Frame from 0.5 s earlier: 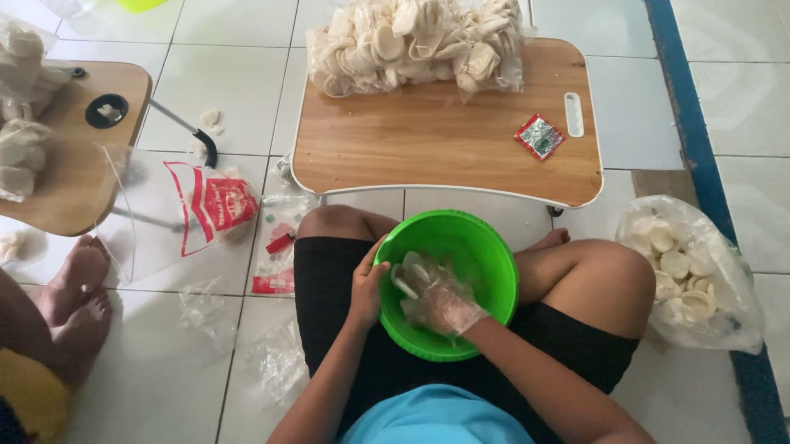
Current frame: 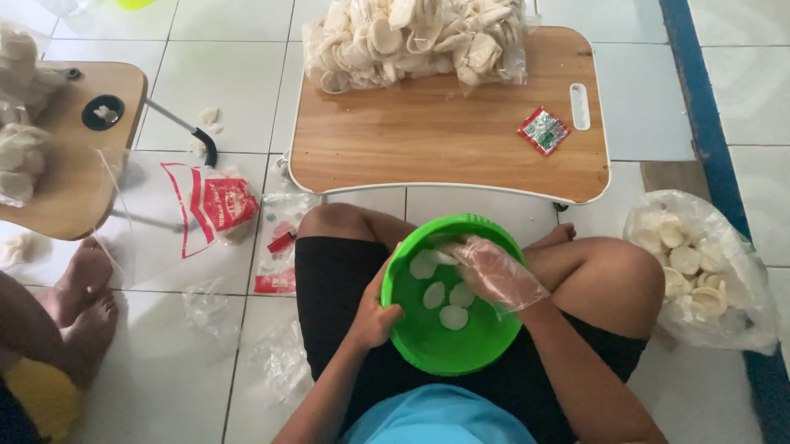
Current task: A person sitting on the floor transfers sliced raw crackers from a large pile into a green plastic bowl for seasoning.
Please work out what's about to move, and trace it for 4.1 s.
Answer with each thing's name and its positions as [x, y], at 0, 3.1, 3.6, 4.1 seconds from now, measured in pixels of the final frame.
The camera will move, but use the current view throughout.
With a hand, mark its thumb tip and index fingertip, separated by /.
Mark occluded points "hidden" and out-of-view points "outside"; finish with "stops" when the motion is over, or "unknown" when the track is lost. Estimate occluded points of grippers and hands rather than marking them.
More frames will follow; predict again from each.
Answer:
green plastic bowl: [453, 295] [460, 138] stops
flat clear plastic packet with red print: [280, 253] [261, 271] [263, 269] [260, 263]
left hand: [401, 314]/[404, 248] [257, 272]/[241, 282] [244, 266]/[250, 275] [214, 241]/[226, 249]

